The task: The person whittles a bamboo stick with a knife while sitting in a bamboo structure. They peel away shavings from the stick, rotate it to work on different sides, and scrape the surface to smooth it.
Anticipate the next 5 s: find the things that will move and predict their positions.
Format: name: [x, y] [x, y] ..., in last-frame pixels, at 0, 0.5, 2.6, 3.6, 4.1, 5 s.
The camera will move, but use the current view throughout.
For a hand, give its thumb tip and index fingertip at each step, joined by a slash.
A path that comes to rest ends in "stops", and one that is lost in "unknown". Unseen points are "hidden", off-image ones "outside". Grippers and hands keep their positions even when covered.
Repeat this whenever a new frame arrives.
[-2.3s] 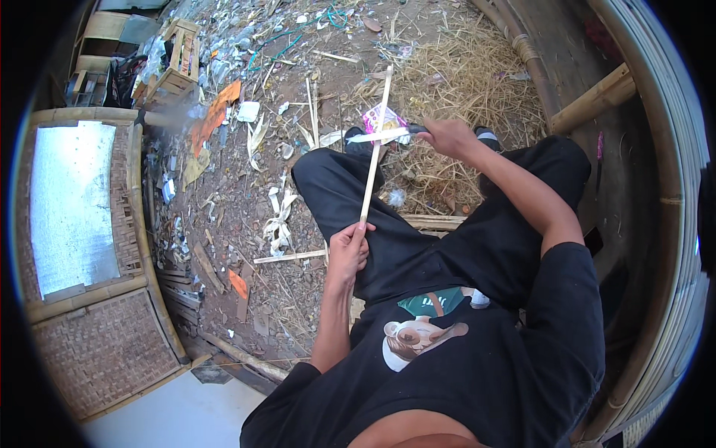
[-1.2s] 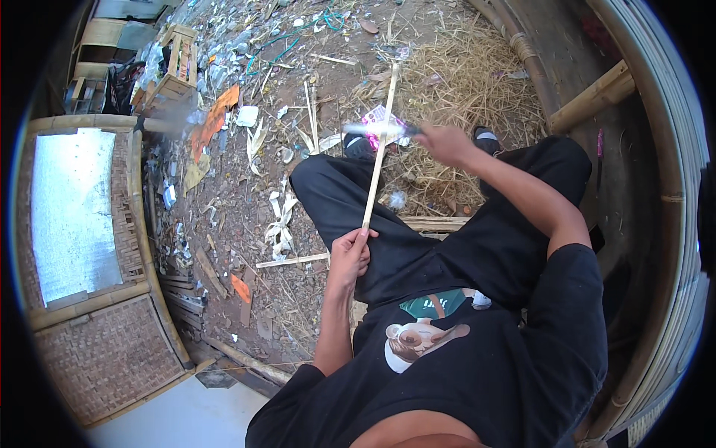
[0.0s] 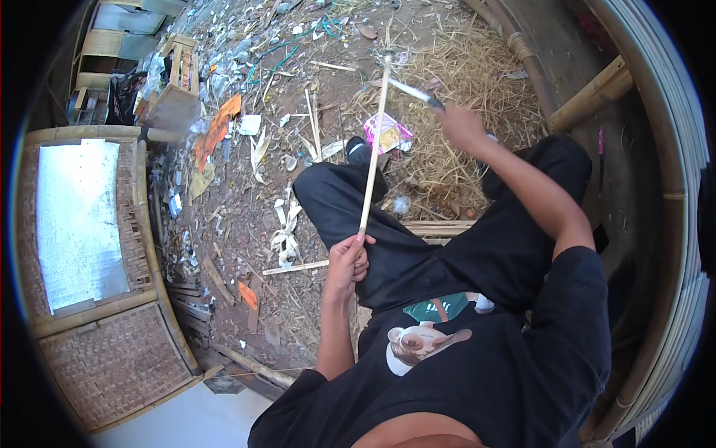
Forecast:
long thin bamboo stick: [374, 162] [376, 164] [404, 124] [415, 125] [422, 132] [417, 186]
knife with black handle: [421, 95] [422, 78] [399, 153] [418, 150] [441, 118] [463, 104]
left hand: [361, 230]/[373, 239] [367, 222]/[379, 230] [406, 168]/[407, 186] [425, 171]/[418, 185] [428, 181]/[419, 190] [388, 252]/[391, 272]
right hand: [441, 104]/[454, 108] [421, 106]/[426, 107] [424, 165]/[431, 157] [437, 149]/[442, 146] [459, 122]/[462, 121] [485, 104]/[486, 106]

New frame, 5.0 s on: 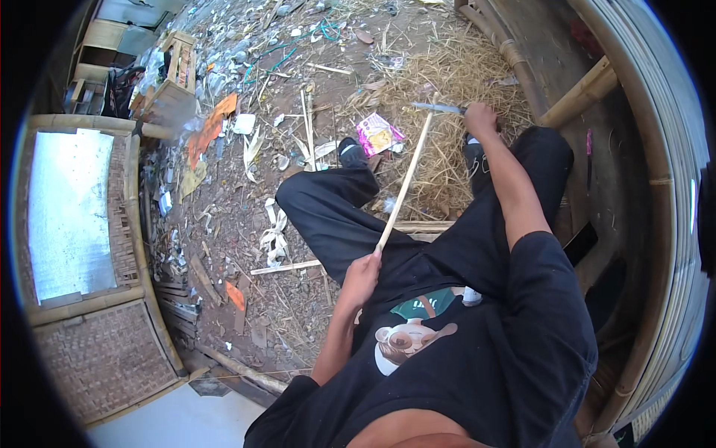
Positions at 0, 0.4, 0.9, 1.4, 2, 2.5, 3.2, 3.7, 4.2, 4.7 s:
long thin bamboo stick: [405, 185] [357, 197] [366, 158] [398, 123] [397, 119] [395, 127] [397, 121] [407, 124] [404, 129] [401, 138]
knife with black handle: [450, 109] [476, 99] [423, 95] [381, 165] [384, 162] [404, 139] [387, 159] [390, 159] [391, 166] [412, 150]
left hand: [376, 250]/[379, 271] [340, 282]/[344, 305] [365, 204]/[374, 211] [387, 174]/[387, 176] [393, 168]/[397, 174] [394, 171]/[397, 177] [391, 165]/[400, 172] [397, 173]/[398, 180] [398, 171]/[398, 180] [392, 184]/[390, 191]
right hand: [470, 109]/[472, 111] [480, 107]/[488, 108] [422, 111]/[434, 125] [408, 162]/[415, 155] [409, 172]/[416, 168] [410, 150]/[419, 149] [408, 168]/[417, 164] [412, 167]/[419, 164] [413, 169]/[422, 167] [426, 151]/[433, 151]

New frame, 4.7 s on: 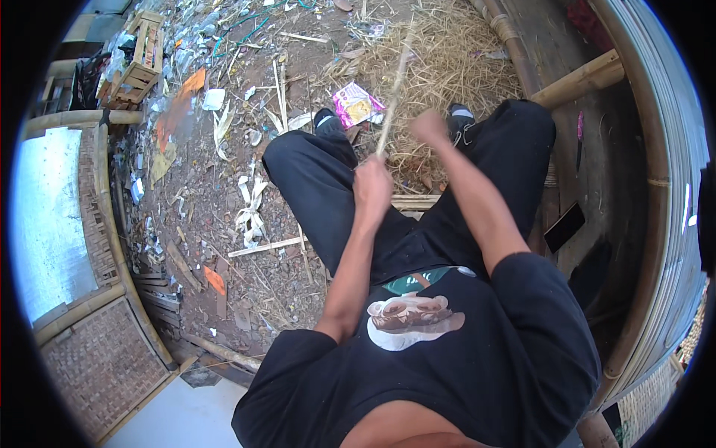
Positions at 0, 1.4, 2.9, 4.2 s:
long thin bamboo stick: [390, 109] [387, 103] [353, 159] [376, 127]
knife with black handle: [401, 121] [376, 135] [402, 50] [383, 114]
left hand: [380, 158]/[378, 165] [382, 145]/[383, 150] [359, 211]/[363, 199] [376, 139]/[381, 148]
right hand: [415, 123]/[422, 122] [399, 144]/[407, 139] [403, 67]/[414, 81] [407, 122]/[414, 118]

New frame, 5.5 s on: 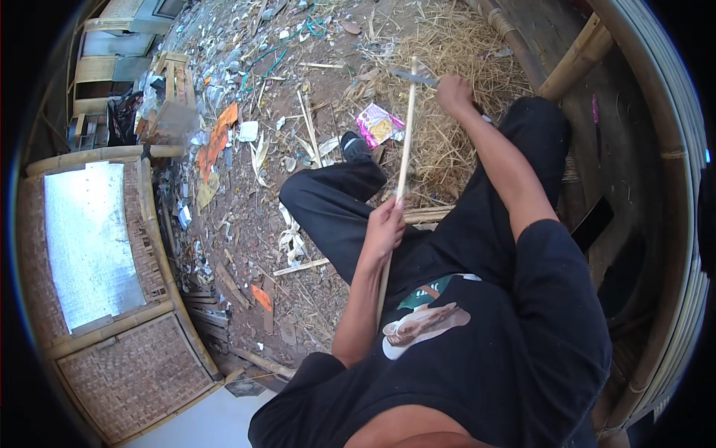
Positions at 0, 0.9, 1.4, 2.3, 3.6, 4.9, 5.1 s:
long thin bamboo stick: [402, 179] [378, 153] [390, 172] [383, 175] [377, 155] [393, 180] [379, 175]
knife with black handle: [423, 81] [379, 145] [430, 70] [420, 81] [396, 92] [422, 91] [410, 90]
left hand: [401, 199]/[411, 196] [382, 163]/[381, 147] [390, 206]/[388, 190] [377, 215]/[371, 200] [375, 196]/[373, 183] [380, 242]/[380, 230] [372, 235]/[372, 224]
right hand: [443, 85]/[445, 84] [402, 143]/[407, 139] [444, 82]/[448, 80] [434, 92]/[438, 92] [421, 106]/[429, 107] [440, 101]/[448, 99] [427, 106]/[435, 105]

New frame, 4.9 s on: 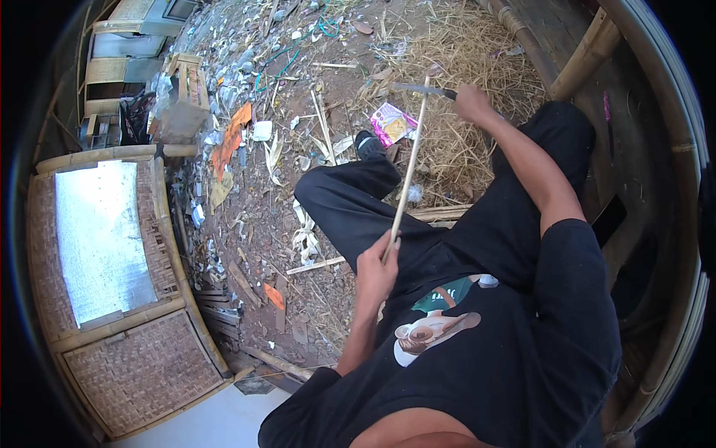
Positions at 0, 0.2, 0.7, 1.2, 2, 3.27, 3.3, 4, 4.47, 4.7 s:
long thin bamboo stick: [407, 179] [393, 174] [388, 162] [378, 158] [397, 164] [404, 162] [404, 162] [390, 179] [384, 165] [393, 179]
knife with black handle: [435, 91] [423, 90] [393, 150] [394, 133] [399, 126] [412, 105] [413, 106] [463, 86] [393, 132] [396, 138]
left hand: [395, 241]/[394, 230] [387, 234]/[386, 224] [390, 194]/[388, 190] [384, 191]/[383, 184] [394, 218]/[396, 212] [400, 210]/[401, 203] [401, 211]/[402, 205] [391, 236]/[398, 231] [385, 202]/[389, 189] [395, 207]/[399, 190]
right hand: [453, 101]/[461, 99] [440, 105]/[448, 104] [423, 144]/[428, 139] [417, 129]/[421, 126] [427, 128]/[433, 123] [431, 108]/[439, 105] [431, 107]/[440, 104] [463, 94]/[470, 95] [417, 140]/[426, 136] [415, 140]/[425, 134]

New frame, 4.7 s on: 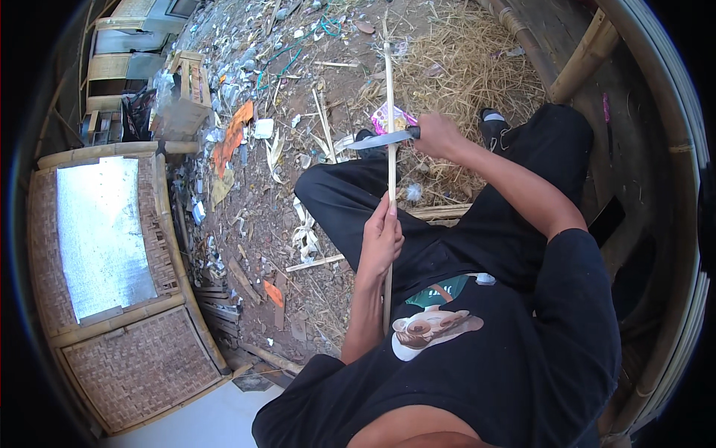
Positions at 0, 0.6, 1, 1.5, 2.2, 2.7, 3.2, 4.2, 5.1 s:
long thin bamboo stick: [393, 177] [401, 173] [403, 151] [408, 148] [420, 127] [416, 130] [429, 129] [426, 116] [428, 119]
knife with black handle: [396, 137] [413, 90] [411, 110] [411, 129] [427, 144] [432, 119] [453, 92] [435, 73] [485, 46]
left hand: [394, 205]/[398, 188] [397, 201]/[404, 189] [401, 158]/[413, 159] [416, 150]/[417, 157] [435, 165]/[426, 163] [431, 163]/[421, 163] [439, 172]/[430, 169] [443, 162]/[434, 162] [441, 165]/[433, 169]
right hand: [415, 139]/[425, 133] [407, 114]/[419, 121] [400, 118]/[414, 125] [434, 140]/[444, 134] [443, 143]/[449, 140] [444, 119]/[451, 117] [470, 95]/[478, 92] [453, 79]/[459, 75] [485, 52]/[494, 52]

